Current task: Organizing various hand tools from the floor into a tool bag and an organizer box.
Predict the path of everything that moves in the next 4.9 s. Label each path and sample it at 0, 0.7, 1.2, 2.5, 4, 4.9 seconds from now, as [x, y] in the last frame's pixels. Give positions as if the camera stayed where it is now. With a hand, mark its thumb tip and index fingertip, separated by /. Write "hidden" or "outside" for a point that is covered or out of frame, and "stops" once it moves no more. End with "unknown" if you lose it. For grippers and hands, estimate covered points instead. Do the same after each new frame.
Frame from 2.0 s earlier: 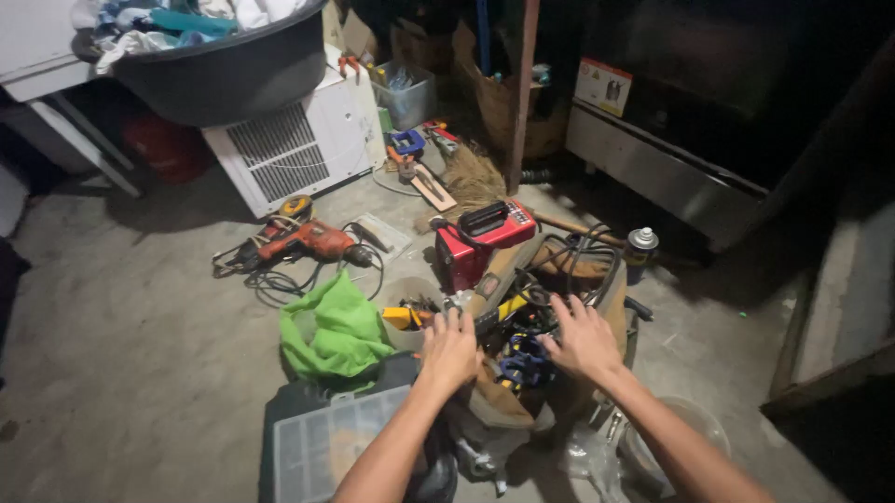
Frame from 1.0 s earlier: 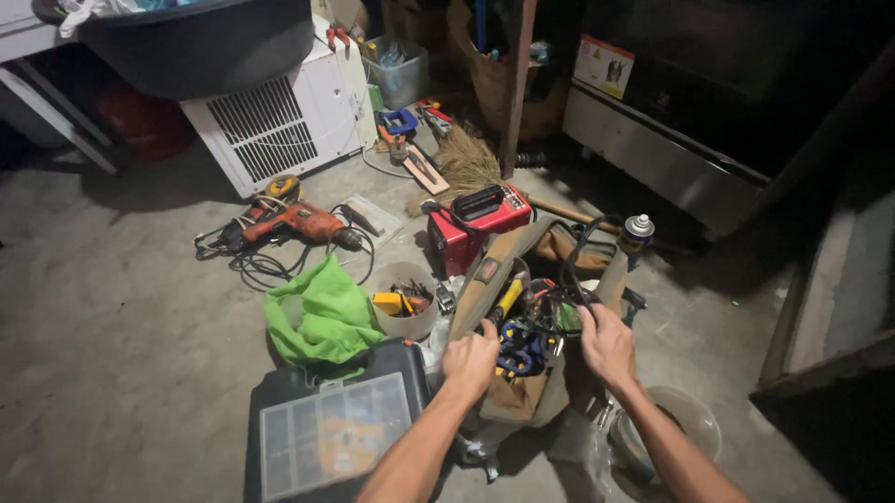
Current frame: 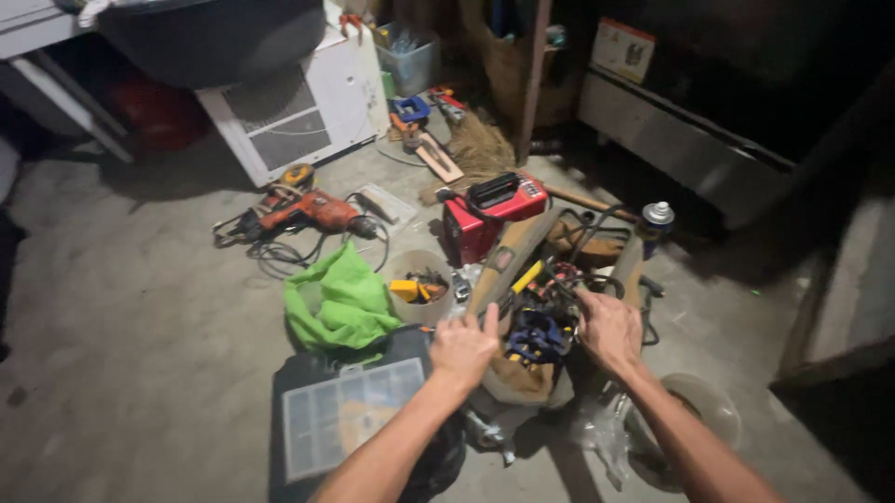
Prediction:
tan and olive canvas tool bag: [552, 305] [558, 306] [551, 312] [551, 312] [587, 314] [569, 304]
claw hammer with yellow and black handle: [520, 285] [485, 283] [314, 337] [250, 449] stops
black welding cable with electrode holder: [594, 265] [595, 269] [579, 311] [579, 311] [753, 231] [699, 320]
left hand: [479, 333]/[487, 306] [458, 347]/[448, 308] [313, 400]/[290, 378] [281, 391]/[274, 381] [648, 341]/[638, 316] [495, 332]/[478, 322]
right hand: [578, 308]/[576, 293] [581, 302]/[604, 287] [477, 341]/[485, 301] [487, 347]/[490, 310] [788, 232]/[792, 212] [594, 345]/[661, 314]

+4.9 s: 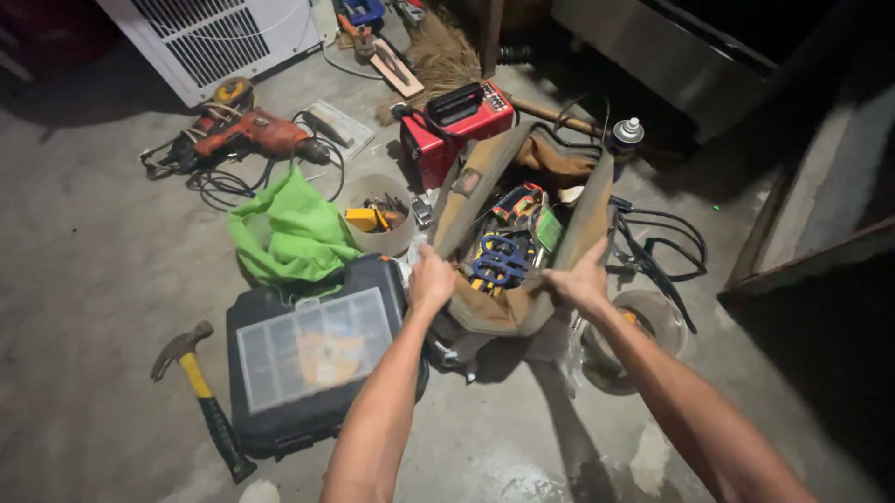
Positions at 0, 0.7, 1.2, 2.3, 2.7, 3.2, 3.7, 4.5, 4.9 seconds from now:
tan and olive canvas tool bag: [517, 231] [541, 272] [535, 267] [540, 270] [531, 273] [506, 275] [470, 280] [489, 273] [538, 289]
blue-handled tin snips: [499, 260] [499, 260] [498, 274] [488, 274] [384, 298] [347, 323] stops
left hand: [445, 264]/[427, 255] [506, 322]/[469, 294] [497, 307]/[482, 269] [486, 261]/[479, 267] [378, 284]/[383, 288] [442, 260]/[430, 263] [467, 253]/[474, 245] [525, 248]/[517, 252] [508, 239]/[511, 241]
right hand: [543, 270]/[610, 235] [590, 250]/[600, 217] [509, 300]/[533, 285] [491, 297]/[495, 279] [559, 260]/[590, 222] [552, 261]/[565, 260] [577, 243]/[579, 250] [519, 302]/[499, 302] [589, 268]/[560, 262]

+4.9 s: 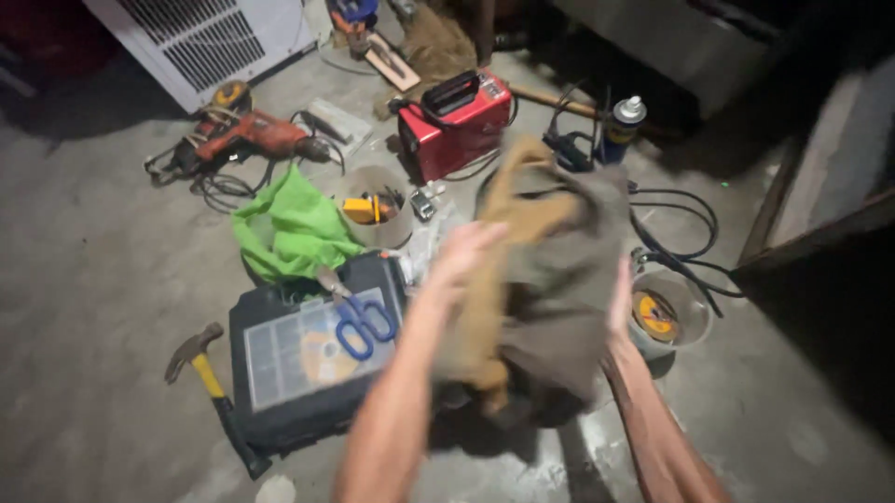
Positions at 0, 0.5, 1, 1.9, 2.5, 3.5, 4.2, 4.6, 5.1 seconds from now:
tan and olive canvas tool bag: [534, 279] [484, 306] [469, 280] [478, 249] [450, 216] [136, 350] outside outside outside
left hand: [500, 229]/[505, 231] [416, 275]/[416, 277] [391, 290]/[388, 290] [401, 310]/[431, 301] [334, 255]/[356, 244] [0, 349]/outside [172, 493]/[166, 472] outside outside
right hand: [586, 256]/[557, 250] [575, 281]/[553, 292] [536, 249]/[513, 263] [513, 196]/[563, 221] [517, 146]/[547, 185] [292, 336]/[297, 326] outside [132, 488]/[150, 435] [144, 454]/[157, 413]

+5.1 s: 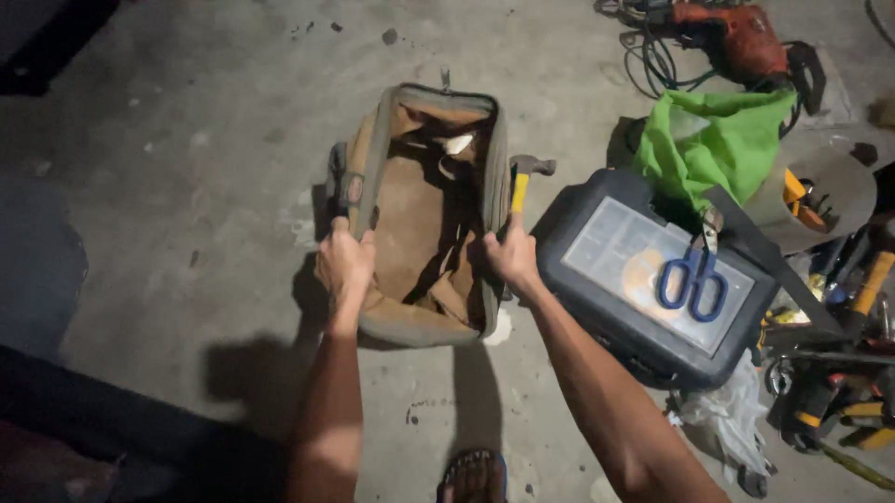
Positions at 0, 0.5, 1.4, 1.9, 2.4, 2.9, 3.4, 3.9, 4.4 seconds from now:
tan and olive canvas tool bag: [422, 217] [418, 206] [482, 203] [377, 111] [460, 135] [456, 182] [382, 177] [368, 186] [418, 208]
left hand: [369, 237]/[347, 232] [365, 226]/[352, 211] [425, 218]/[367, 179] [254, 103]/[218, 114] [346, 184]/[329, 186] [382, 243]/[378, 258] [224, 172]/[241, 184] [411, 240]/[404, 223] [365, 221]/[359, 200]
right hand: [488, 234]/[511, 215] [482, 239]/[503, 232] [542, 249]/[519, 244] [508, 92]/[533, 62] [544, 168]/[546, 192] [522, 226]/[529, 230] [500, 187]/[525, 174] [446, 292]/[446, 269] [457, 277]/[464, 292]

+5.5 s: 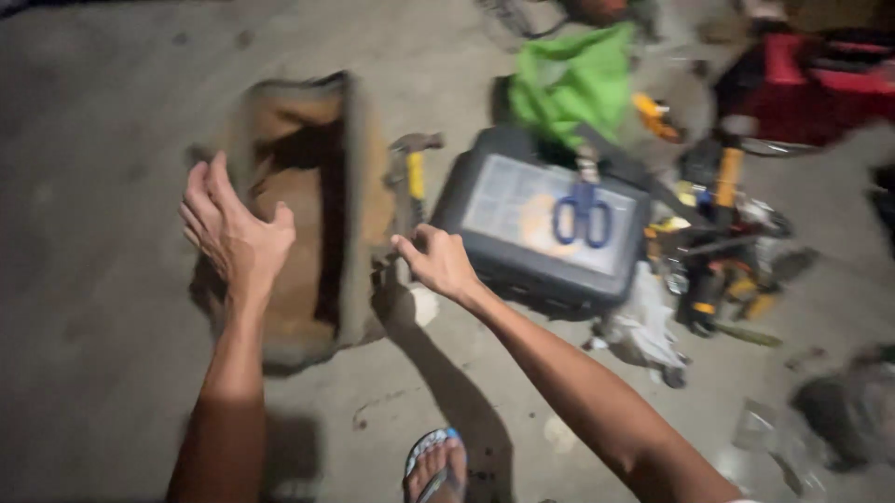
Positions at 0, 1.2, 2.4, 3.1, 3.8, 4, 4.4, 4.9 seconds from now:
sledgehammer with orange and black handle: [723, 210] [723, 210] [723, 210] [723, 210] [713, 202] [725, 228] [670, 206] [561, 220]
chrome combination wrench: hidden hidden hidden [631, 175] [650, 183] [659, 195] [644, 197] [626, 201]
left hand: [278, 207]/[215, 158] [605, 255]/[593, 226] [727, 225]/[725, 208] [637, 202]/[632, 182] [681, 209]/[668, 201] [732, 213]/[711, 211] [731, 178]/[721, 171] [611, 219]/[614, 203]
right hand: [397, 240]/[413, 249] [685, 230]/[705, 215] [805, 231]/[830, 227] [740, 236]/[760, 241] [706, 222]/[694, 237] [707, 263]/[700, 278] [653, 282]/[655, 273] [634, 192]/[640, 182]

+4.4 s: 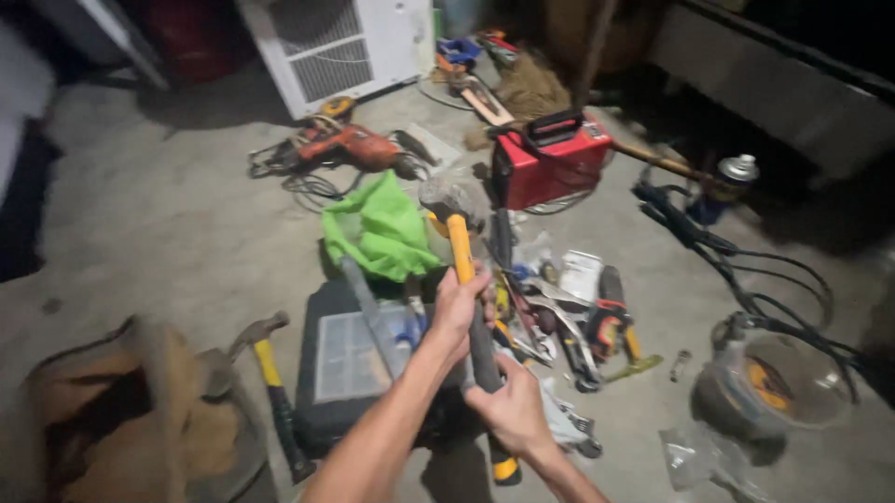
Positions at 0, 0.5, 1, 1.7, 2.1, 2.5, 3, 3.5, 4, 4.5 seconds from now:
tan and olive canvas tool bag: [140, 419] [140, 419] [140, 419] [140, 419] [140, 419] [140, 419] [123, 483] [120, 470] [128, 468] [151, 483]
sledgehammer with orange and black handle: [471, 307] [364, 375] [386, 372] [448, 294] [230, 391] [47, 434] [134, 451] [150, 473] [179, 466] [169, 433]
left hand: [485, 276]/[480, 272] [393, 362]/[395, 343] [403, 353]/[395, 321] [413, 454]/[416, 416] [293, 364]/[286, 367] [87, 389]/[98, 414] [151, 435]/[141, 445] [170, 473]/[161, 480] [203, 455]/[187, 475] [200, 395]/[186, 401]
right hand: [470, 393]/[475, 379] [395, 333]/[400, 321] [420, 319]/[413, 322] [426, 218]/[426, 227] [198, 317]/[217, 319] [139, 469]/[158, 431] [174, 468]/[165, 434] [174, 455]/[160, 420] [199, 448]/[185, 414] [234, 444]/[232, 410]

